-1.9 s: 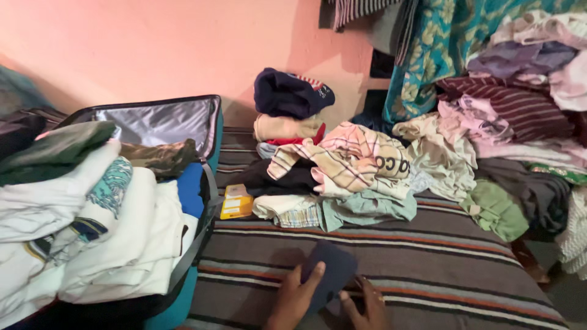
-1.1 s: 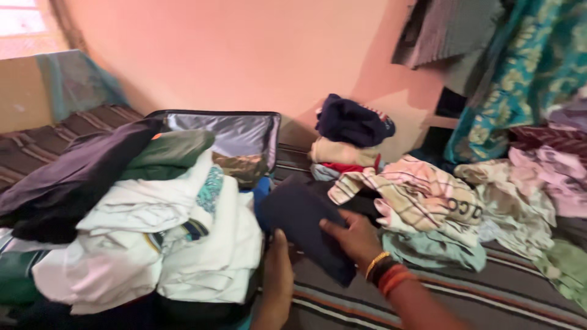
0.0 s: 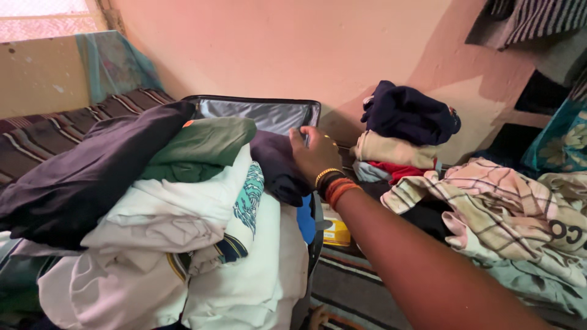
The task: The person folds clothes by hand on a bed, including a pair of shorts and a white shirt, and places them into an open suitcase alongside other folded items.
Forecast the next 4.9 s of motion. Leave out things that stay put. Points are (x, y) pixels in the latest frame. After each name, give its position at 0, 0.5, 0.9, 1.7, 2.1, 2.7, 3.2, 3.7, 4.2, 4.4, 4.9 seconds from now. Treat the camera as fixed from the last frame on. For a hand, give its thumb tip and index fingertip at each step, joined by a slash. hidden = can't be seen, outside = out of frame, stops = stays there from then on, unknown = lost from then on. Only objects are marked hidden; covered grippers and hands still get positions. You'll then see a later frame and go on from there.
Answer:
folded dark navy garment: (277, 165) (270, 161) (267, 151) (271, 162) stops
blue and beige plaid shorts: (446, 275) (446, 275) (446, 275) (446, 275) (446, 275) (446, 275) (446, 275) (446, 275) (446, 275) (452, 271) (473, 251)
left hand: (335, 324)/(322, 305) (335, 325)/(318, 304) (342, 329)/(323, 303) (336, 322)/(320, 298) outside/(316, 310) outside/(329, 325) outside/(328, 325) (419, 294)/(423, 278) (406, 272)/(413, 258) (410, 263)/(413, 251) (425, 224)/(425, 218)
right hand: (291, 134)/(306, 130) (255, 162)/(254, 148) (257, 160)/(265, 144) (391, 263)/(405, 242) outside outside outside outside outside stops

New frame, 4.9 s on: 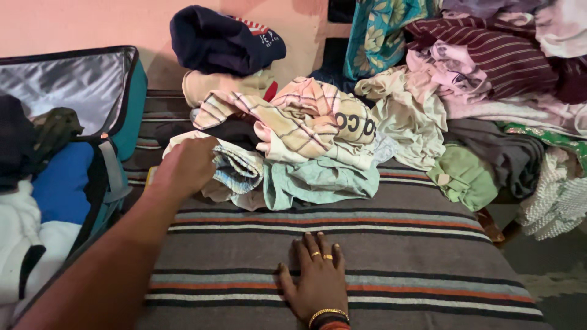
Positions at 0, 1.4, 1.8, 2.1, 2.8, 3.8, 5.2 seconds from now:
blue and beige plaid shorts: (237, 172) (211, 152) (327, 254) (290, 245) (318, 310) (311, 314) (313, 324)
left hand: (208, 159)/(212, 153) outside outside outside/(191, 33) (182, 304)/(165, 282) (229, 326)/outside (239, 310)/(246, 296)
right hand: (283, 266)/(298, 238) outside/(316, 292) (348, 279)/(298, 291) (333, 314)/(315, 293) (446, 276)/(465, 246) outside outside/(339, 306)

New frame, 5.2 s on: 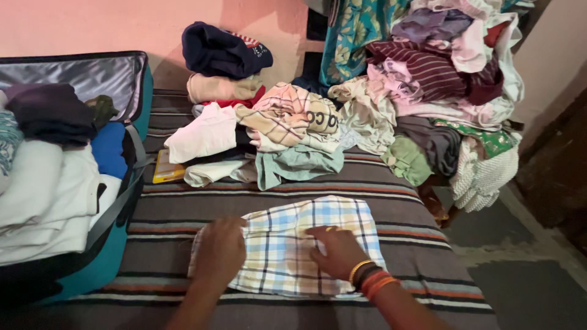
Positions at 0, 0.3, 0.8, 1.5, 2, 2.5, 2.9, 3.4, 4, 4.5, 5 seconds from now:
left hand: (238, 235)/(242, 228) (262, 249)/(249, 221) (279, 261)/(244, 213) (278, 266)/(254, 217) (279, 269)/(256, 224) (280, 269)/(256, 220) (280, 268)/(256, 220) (275, 257)/(259, 222) (255, 278)/(245, 243) (252, 269)/(237, 239) (335, 233)/(313, 207)
right hand: (310, 253)/(306, 234) (267, 253)/(275, 222) (279, 229)/(297, 199) (309, 236)/(324, 209) (319, 238)/(334, 211) (280, 244)/(284, 218) (304, 216)/(315, 195) (341, 211)/(359, 196) (313, 256)/(323, 233) (356, 249)/(372, 233) (359, 252)/(371, 234)

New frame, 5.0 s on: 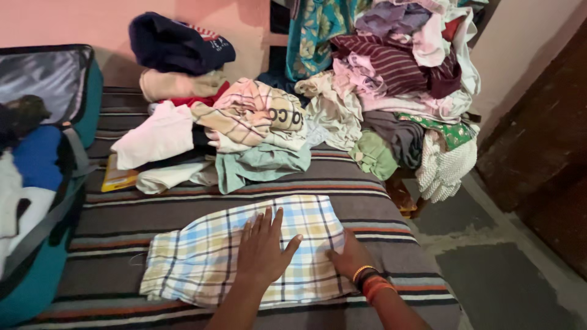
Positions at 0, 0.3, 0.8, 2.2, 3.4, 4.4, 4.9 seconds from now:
blue and beige plaid shorts: (249, 252) (250, 251) (217, 252) (204, 256) (204, 254) (214, 259) (214, 259)
left hand: (301, 236)/(278, 209) (291, 237)/(271, 211) (233, 203)/(250, 215) (262, 208)/(258, 207) (263, 199)/(254, 203) (227, 239)/(219, 218) (224, 249)/(211, 228)
right hand: (329, 252)/(340, 232) (331, 240)/(336, 219) (242, 256)/(239, 218) (227, 265)/(244, 229) (226, 272)/(239, 234) (221, 276)/(237, 239) (228, 280)/(236, 246)

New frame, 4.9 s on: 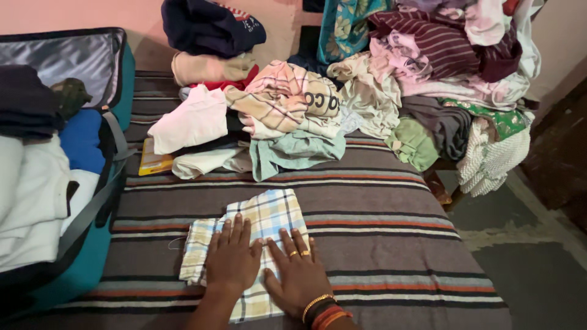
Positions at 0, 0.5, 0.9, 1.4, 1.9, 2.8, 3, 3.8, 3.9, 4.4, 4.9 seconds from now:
blue and beige plaid shorts: (251, 251) (255, 251) (253, 250) (253, 250) (253, 250) (254, 250) (252, 250) (197, 238) (200, 240) (207, 248) (216, 250)
left hand: (258, 241)/(246, 219) (254, 243)/(242, 220) (256, 240)/(243, 218) (256, 241)/(243, 219) (254, 253)/(242, 229) (248, 272)/(237, 246) (246, 268)/(237, 246) (199, 211)/(198, 207) (201, 206)/(201, 200) (201, 188)/(201, 194) (215, 182)/(201, 171)
right hand: (265, 273)/(272, 239) (279, 222)/(286, 224) (277, 224)/(282, 221) (270, 244)/(278, 213) (271, 262)/(278, 235) (291, 247)/(305, 240) (282, 254)/(293, 235) outside/(175, 266) outside/(172, 278) (197, 308)/(190, 293) (190, 313)/(193, 295)

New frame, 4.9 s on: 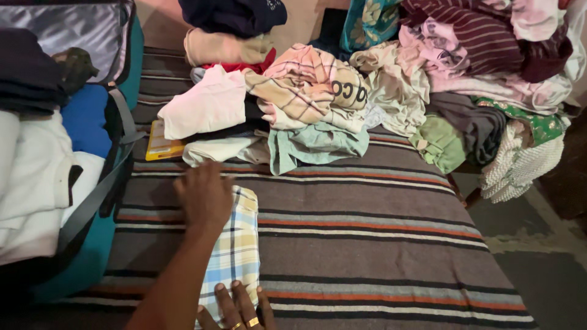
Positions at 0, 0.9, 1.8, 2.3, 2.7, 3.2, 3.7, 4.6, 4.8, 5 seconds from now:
blue and beige plaid shorts: (231, 251) (224, 258) (223, 260) (222, 261) (218, 260) (218, 260) (217, 260) (228, 262) (219, 243) (179, 210)
left hand: (234, 177)/(218, 164) (253, 206)/(245, 204) (243, 186)/(236, 191) (243, 185)/(236, 190) (204, 215)/(198, 200) (205, 232)/(198, 209) (201, 233)/(170, 221) (235, 242)/(233, 221) (217, 248)/(222, 234) (168, 233)/(183, 220)
right hand: (201, 320)/(205, 301) (250, 305)/(244, 290) (245, 315)/(248, 316) (244, 314)/(250, 317) (229, 264)/(229, 249) (213, 248)/(223, 216) (230, 240)/(254, 211) (244, 237)/(235, 227) (245, 211)/(234, 209) (211, 171)/(195, 174)

